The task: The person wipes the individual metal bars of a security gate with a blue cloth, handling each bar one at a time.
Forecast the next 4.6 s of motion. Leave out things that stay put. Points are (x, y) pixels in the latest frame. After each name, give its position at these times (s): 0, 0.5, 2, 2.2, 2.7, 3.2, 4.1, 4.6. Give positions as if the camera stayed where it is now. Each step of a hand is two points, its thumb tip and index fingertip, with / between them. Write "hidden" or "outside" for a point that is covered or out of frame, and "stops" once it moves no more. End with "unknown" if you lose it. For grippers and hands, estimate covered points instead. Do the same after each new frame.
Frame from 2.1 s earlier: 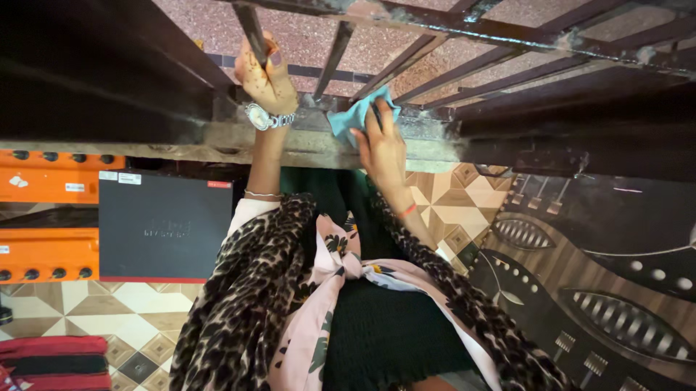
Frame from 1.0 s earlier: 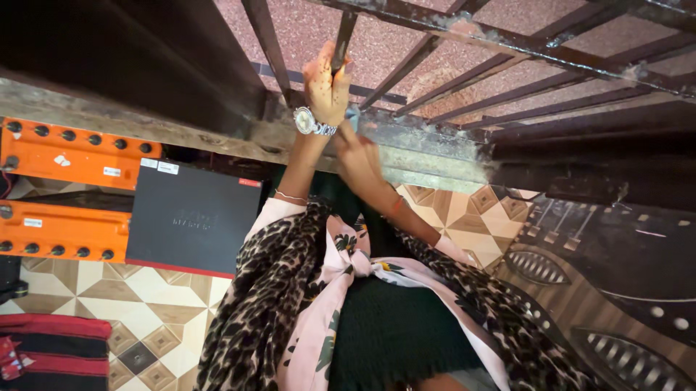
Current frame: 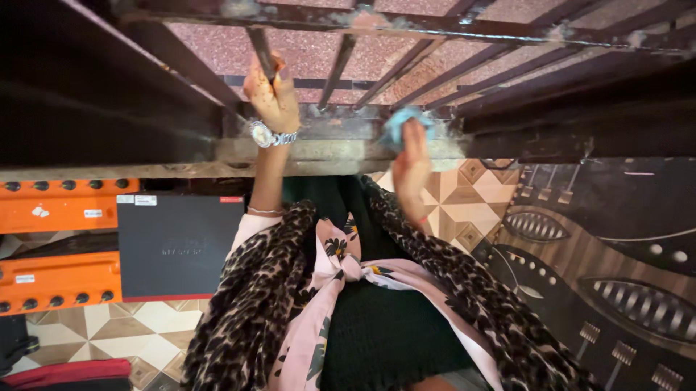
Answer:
blue cloth: (407, 125) (391, 121) (330, 128) (301, 126) (390, 117) (337, 118) (426, 120) (315, 132)
right hand: (410, 152)/(408, 122) (387, 148)/(382, 121) (302, 155)/(315, 128) (254, 165)/(256, 139) (358, 149)/(385, 120) (311, 163)/(338, 118) (396, 142)/(424, 121) (293, 180)/(302, 137)

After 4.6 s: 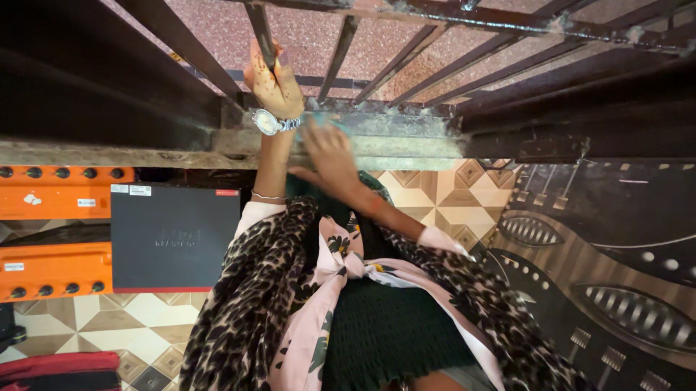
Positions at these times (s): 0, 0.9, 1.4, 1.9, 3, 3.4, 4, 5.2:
blue cloth: (316, 124) (376, 115) (396, 126) (354, 34) (435, 43) (372, 91) (514, 51) (560, 81)
left hand: (281, 58)/(276, 42) (282, 57)/(263, 34) (279, 59)/(265, 36) (283, 49)/(284, 46) (284, 60)/(262, 35) (285, 54)/(267, 34) (272, 50)/(271, 43) (274, 49)/(270, 40)
right hand: (294, 171)/(303, 129) (348, 153)/(378, 116) (402, 149)/(394, 128) (340, 38)/(358, 33) (404, 36)/(425, 16) (363, 109)/(360, 96) (489, 31)/(498, 27) (535, 54)/(557, 45)

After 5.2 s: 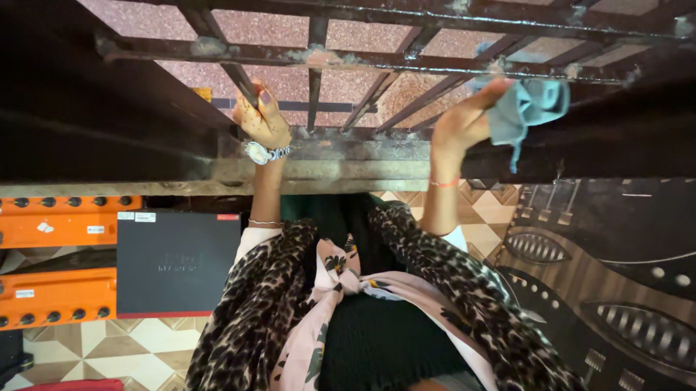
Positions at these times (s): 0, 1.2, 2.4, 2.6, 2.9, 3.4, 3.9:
blue cloth: (525, 104) (404, 146) (312, 144) (310, 140) (305, 146) (297, 157) (288, 169)
left hand: (263, 89)/(260, 81) (267, 91)/(267, 87) (275, 93)/(270, 83) (285, 93)/(283, 91) (287, 96)/(286, 94) (275, 135)/(255, 110) (302, 171)/(275, 145)
right hand: (499, 81)/(519, 72) (397, 163)/(415, 137) (327, 166)/(310, 140) (315, 168)/(300, 142) (292, 156)/(290, 135) (268, 165)/(259, 147) (313, 199)/(287, 147)

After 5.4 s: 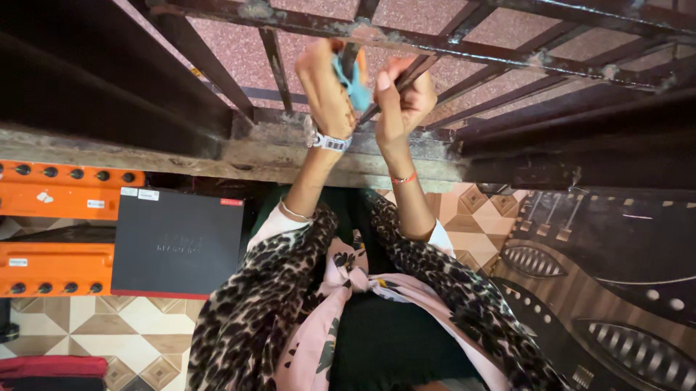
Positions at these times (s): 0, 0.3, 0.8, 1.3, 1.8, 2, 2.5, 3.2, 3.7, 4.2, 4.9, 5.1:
blue cloth: (352, 83) (342, 79) (353, 50) (333, 108) (366, 51) (343, 95) (368, 61) (358, 71) (333, 105) (356, 73) (393, 176) (442, 104)
left hand: (357, 62)/(331, 41) (345, 94)/(306, 58) (379, 49)/(305, 11) (342, 107)/(333, 91) (378, 51)/(335, 19) (351, 90)/(337, 67) (380, 66)/(357, 34) (373, 68)/(345, 34) (349, 95)/(339, 94) (371, 69)/(341, 44) (403, 206)/(380, 149) (366, 125)/(330, 96)
right hand: (385, 78)/(390, 77) (383, 73)/(387, 76) (384, 73)/(387, 76) (383, 74)/(388, 77) (393, 73)/(392, 72) (391, 72)/(392, 74) (396, 77)/(398, 70) (393, 73)/(394, 70) (393, 72)/(394, 74) (398, 77)/(396, 70) (391, 186)/(399, 160) (430, 121)/(443, 110)

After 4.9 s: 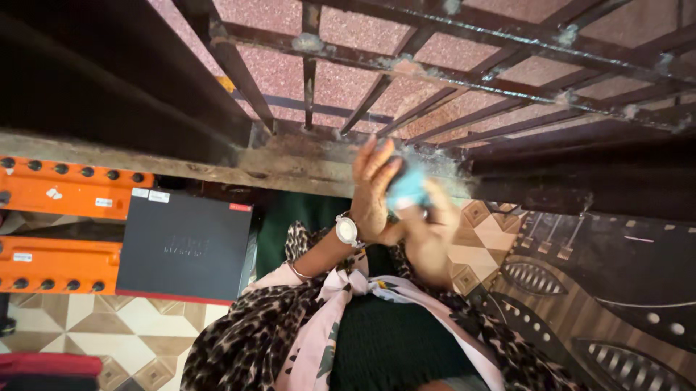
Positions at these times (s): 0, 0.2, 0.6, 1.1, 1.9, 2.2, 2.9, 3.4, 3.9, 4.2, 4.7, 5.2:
blue cloth: (406, 187) (458, 121) (384, 136) (491, 110) (571, 123) (446, 145) (447, 153) (419, 152) (387, 151) (366, 130) (319, 137) (282, 138)
left hand: (414, 217)/(396, 160) (382, 137)/(348, 107) (362, 116)/(361, 111) (357, 114)/(355, 114) (360, 113)/(360, 111) (356, 113)/(358, 111) (358, 114)/(358, 111) (359, 115)/(361, 111) (360, 112)/(360, 112) (365, 107)/(359, 106) (370, 107)/(365, 90) (374, 103)/(368, 92)
right hand: (403, 196)/(412, 171) (446, 136)/(460, 127) (375, 138)/(379, 136) (465, 111)/(482, 101) (545, 124)/(575, 117) (449, 156)/(452, 146) (443, 171)/(445, 151) (419, 173)/(419, 147) (387, 179)/(381, 150) (365, 173)/(359, 139) (321, 171)/(322, 147) (297, 161)/(283, 129)

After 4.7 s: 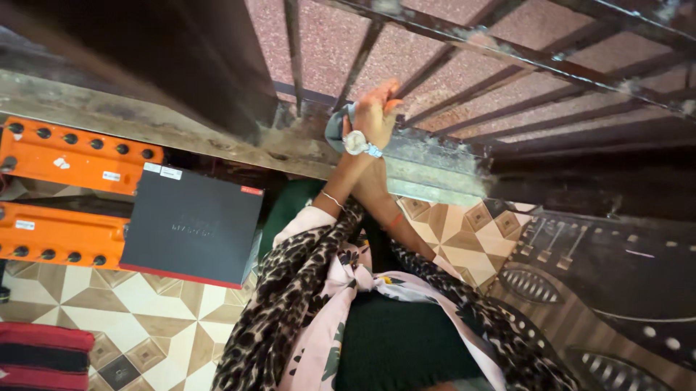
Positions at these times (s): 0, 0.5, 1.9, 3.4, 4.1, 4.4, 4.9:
blue cloth: (340, 126) (306, 124) (430, 145) (409, 140) (457, 153) (477, 149) (469, 154)
left hand: (400, 97)/(394, 79) (404, 94)/(397, 83) (401, 102)/(399, 96) (401, 101)/(400, 98) (393, 101)/(391, 100) stops
right hand: (341, 161)/(343, 136) (319, 149)/(308, 115) (418, 160)/(431, 142) (405, 162)/(410, 139) (440, 167)/(472, 147) (459, 166)/(495, 139) (450, 170)/(484, 141)

